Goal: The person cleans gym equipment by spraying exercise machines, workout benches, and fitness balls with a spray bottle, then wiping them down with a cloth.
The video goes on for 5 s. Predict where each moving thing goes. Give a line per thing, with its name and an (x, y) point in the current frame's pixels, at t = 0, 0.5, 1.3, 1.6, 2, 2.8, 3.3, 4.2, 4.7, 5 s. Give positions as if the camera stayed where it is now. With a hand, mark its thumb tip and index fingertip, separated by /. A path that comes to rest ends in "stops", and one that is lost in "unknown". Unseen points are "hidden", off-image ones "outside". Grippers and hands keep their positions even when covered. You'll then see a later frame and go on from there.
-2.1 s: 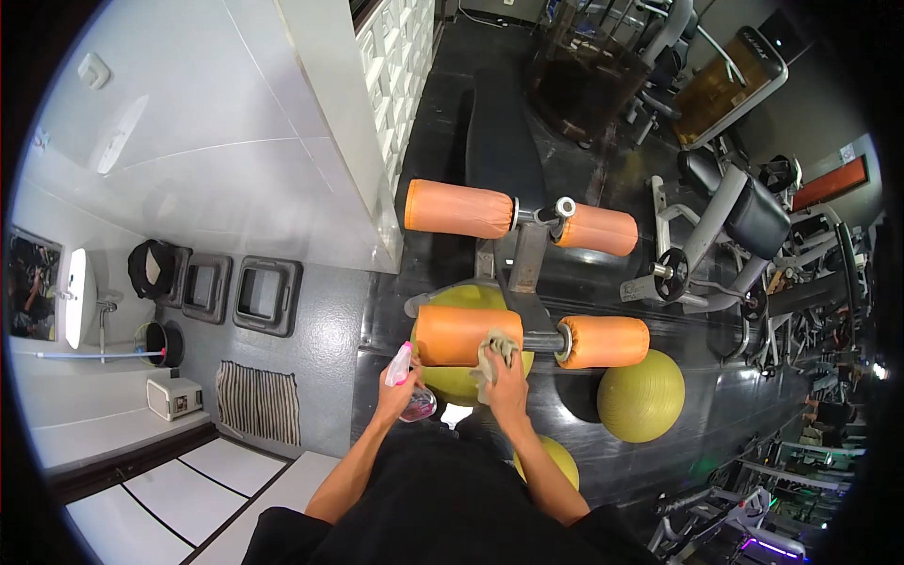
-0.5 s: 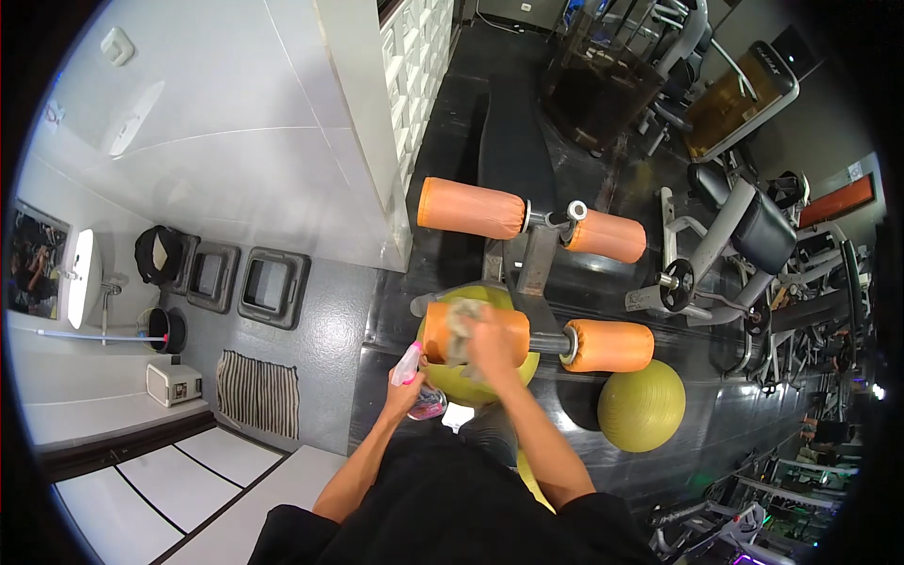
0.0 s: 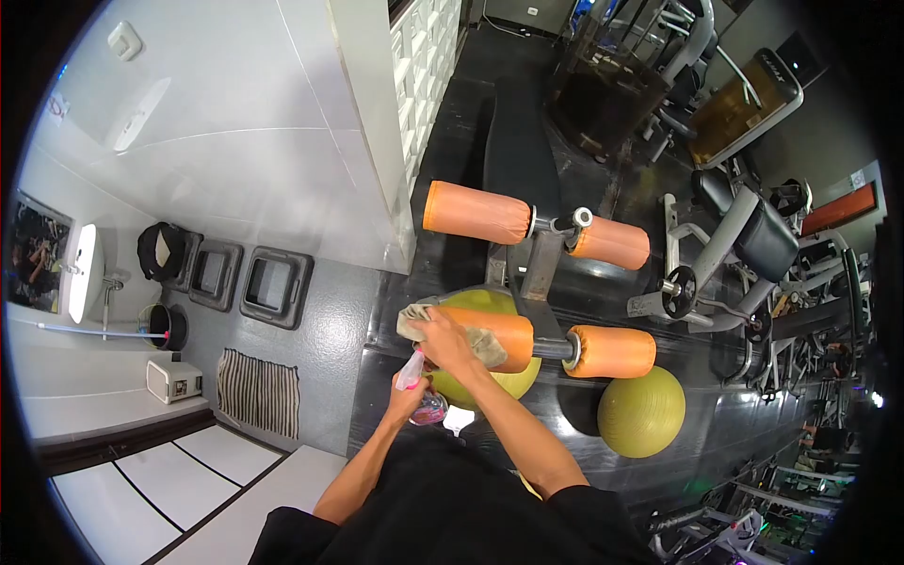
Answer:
beige cleaning cloth: (441, 331) (511, 353) (443, 338) (507, 333) (515, 368) (521, 337) (488, 328) (454, 325) (535, 330) (485, 327)
right hand: (425, 340)/(410, 318) (517, 359)/(517, 333) (458, 353)/(448, 336) (518, 338)/(514, 318) (521, 382)/(517, 358) (527, 341)/(518, 321) (492, 326)/(482, 313) (446, 339)/(434, 316) (527, 338)/(527, 318) (469, 346)/(457, 324)

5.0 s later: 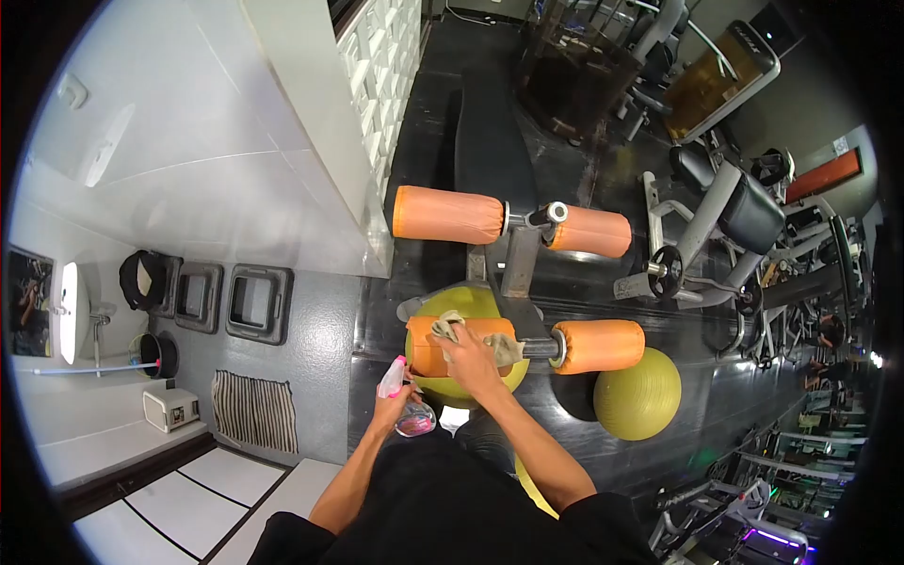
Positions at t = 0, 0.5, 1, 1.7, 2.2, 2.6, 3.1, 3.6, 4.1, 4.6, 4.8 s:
clear spray bottle with pink nozzle: (404, 400) (404, 406) (398, 413) (438, 420) (464, 425) (454, 425) (444, 426) (428, 434) (457, 453) (379, 379) (386, 359)
beige cleaning cloth: (465, 335) (527, 324) (521, 291) (520, 310) (519, 309) (526, 323) (534, 336) (530, 340) (473, 422) (375, 344) (357, 312)
left hand: (413, 385)/(410, 376) (412, 394)/(410, 382) (405, 402)/(402, 384) (448, 414)/(447, 401) (475, 421)/(477, 404) (466, 420)/(465, 408) (457, 421)/(458, 409) (439, 426)/(439, 415) (467, 454)/(474, 444) (404, 377)/(395, 349) (380, 372)/(377, 323)
right hand: (450, 356)/(436, 334) (531, 331)/(524, 315) (511, 299)/(512, 291) (513, 314)/(519, 315) (517, 308)/(517, 307) (524, 321)/(528, 325) (525, 345)/(531, 335) (526, 344)/(532, 333) (481, 437)/(479, 414) (378, 413)/(402, 368) (354, 362)/(386, 335)

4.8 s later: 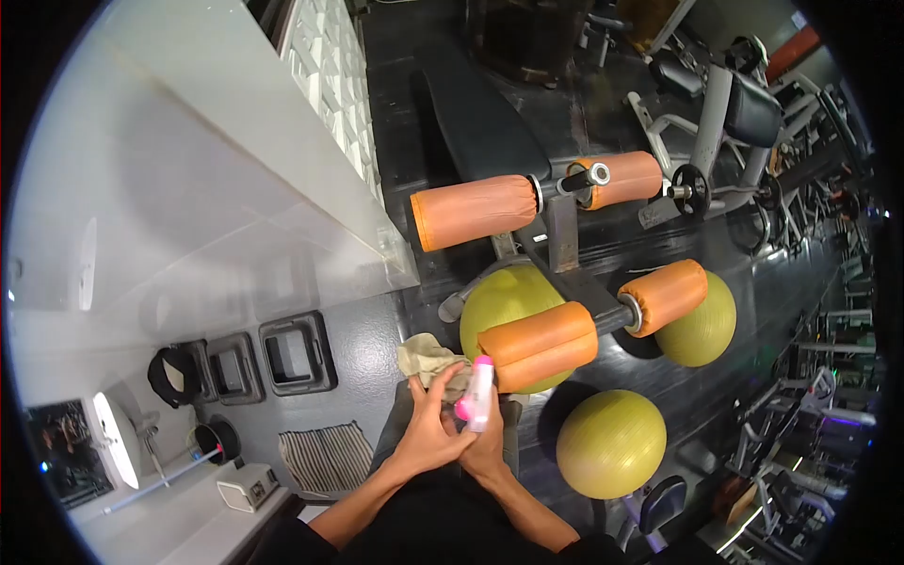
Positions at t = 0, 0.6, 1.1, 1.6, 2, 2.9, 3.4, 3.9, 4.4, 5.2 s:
clear spray bottle with pink nozzle: (477, 400) (566, 407) (623, 393) (634, 368) (644, 298) (655, 396) (631, 453) (639, 447) (658, 429) (743, 373)
beige cleaning cloth: (429, 363) (521, 293) (562, 297) (528, 246) (535, 260) (628, 308) (617, 321) (622, 325) (617, 335) (726, 328)
left hand: (479, 418)/(457, 368) (525, 289)/(521, 275) (557, 310)/(564, 293) (516, 244)/(515, 231) (540, 263)/(533, 259) (625, 325)/(636, 314) (619, 331)/(631, 327) (620, 329)/(631, 324) (611, 329)/(616, 325) (718, 395)/(726, 349)
right hand: (444, 414)/(469, 374) (558, 411)/(600, 391) (621, 391)/(651, 384) (627, 366)/(647, 357) (632, 292)/(649, 287) (652, 382)/(666, 370) (626, 441)/(633, 436) (630, 436)/(641, 425) (646, 429)/(658, 411) (731, 383)/(743, 348)

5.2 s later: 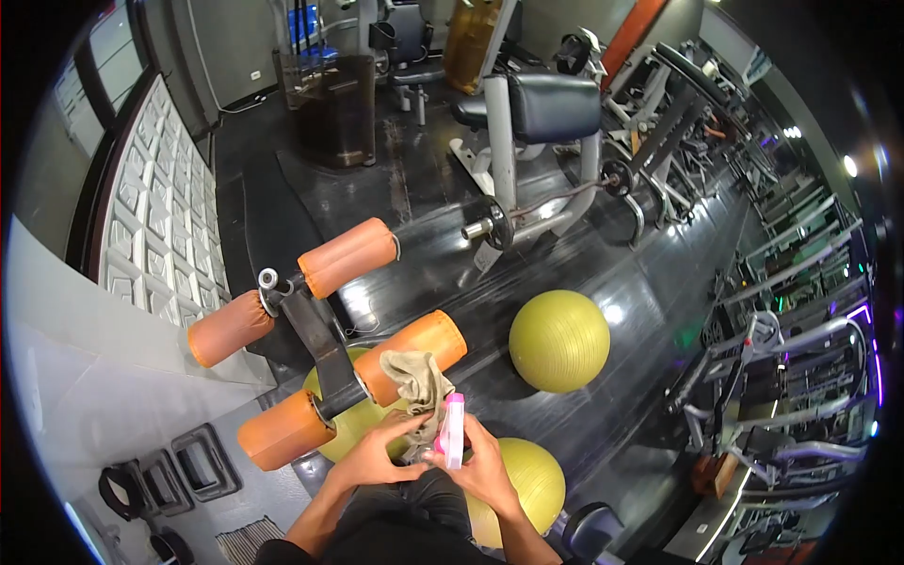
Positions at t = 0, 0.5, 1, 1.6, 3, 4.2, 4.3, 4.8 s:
clear spray bottle with pink nozzle: (449, 438) (465, 372) (529, 284) (495, 218) (406, 59) (403, 15) (402, 14) (397, 11)
beige cleaning cloth: (418, 388) (475, 314) (529, 260) (527, 170) (425, 74) (430, 38) (426, 32) (419, 14)
left hand: (427, 465)/(429, 412) (493, 381)/(477, 348) (551, 300)/(524, 253) (507, 220)/(492, 189) (421, 60)/(411, 56) (409, 15)/(405, 12) (406, 14)/(403, 11) (400, 7)/(398, 10)
right hand: (423, 454)/(442, 408) (466, 398)/(461, 339) (528, 261)/(516, 248) (544, 156)/(538, 149) (434, 68)/(420, 67) (443, 32)/(433, 31) (440, 25)/(429, 26) (425, 8)/(418, 12)

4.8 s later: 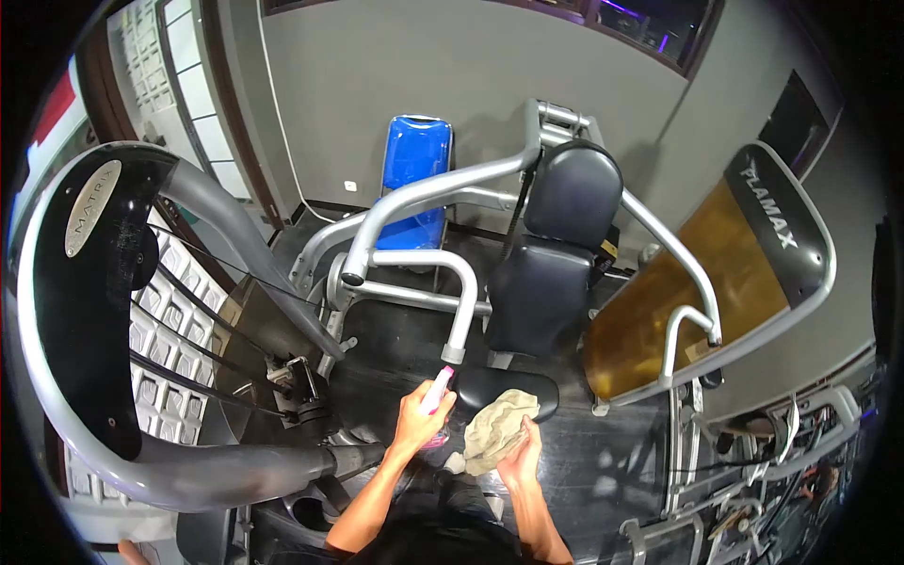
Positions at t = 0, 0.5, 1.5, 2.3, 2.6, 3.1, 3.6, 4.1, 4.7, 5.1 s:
clear spray bottle with pink nozzle: (434, 407) (442, 390) (414, 394) (411, 372) (394, 372) (396, 372) (384, 389) (407, 376) (406, 378) (410, 417)
beige cleaning cloth: (496, 429) (497, 376) (463, 307) (465, 315) (461, 250) (413, 263) (440, 277) (452, 331) (446, 305) (456, 337)
left hand: (454, 396)/(446, 397) (457, 369)/(451, 362) (425, 381)/(422, 384) (426, 361)/(422, 362) (410, 361)/(407, 362) (411, 360)/(407, 362) (397, 373)/(393, 376) (421, 364)/(417, 364) (423, 367)/(420, 367) (424, 404)/(420, 403)
right hand: (525, 418)/(511, 404) (512, 364)/(515, 343) (458, 323)/(466, 292) (452, 326)/(467, 295) (436, 269)/(433, 239) (374, 263)/(349, 243) (436, 272)/(434, 243) (459, 341)/(479, 315) (463, 294)/(477, 265) (466, 330)/(481, 304)

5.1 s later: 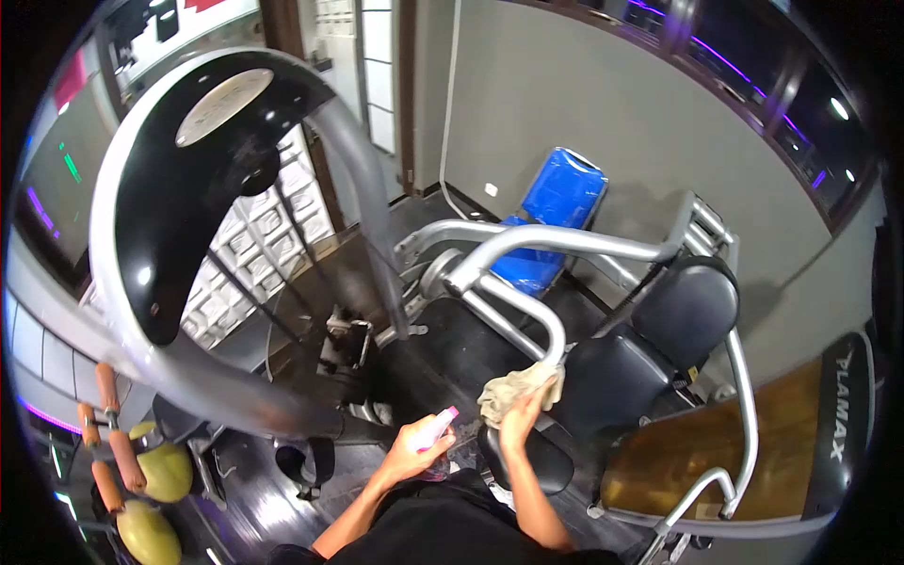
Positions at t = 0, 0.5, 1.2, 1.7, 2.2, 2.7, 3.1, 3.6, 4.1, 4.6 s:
clear spray bottle with pink nozzle: (434, 442) (355, 484) (327, 486) (351, 484) (382, 475) (443, 430) (481, 379) (464, 375) stops
beige cleaning cloth: (517, 391) (526, 374) (525, 378) (532, 370) (511, 391) (522, 370) (532, 346) (559, 324) (640, 330) (579, 329)
left hand: (453, 438)/(450, 435) (354, 470)/(350, 458) (329, 472)/(325, 459) (371, 481)/(371, 472) (400, 476)/(402, 469) (462, 427)/(463, 420) (498, 374)/(500, 370) (482, 372)/(485, 366) (473, 365)/(474, 362) (476, 369)/(477, 365)
right hand: (529, 391)/(555, 374) (524, 396)/(543, 373) (521, 388)/(544, 365) (536, 363)/(561, 340) (521, 380)/(551, 362) (518, 392)/(544, 371) (541, 311)/(536, 282) (623, 309)/(623, 293) (667, 342)/(681, 326) (584, 318)/(573, 302)

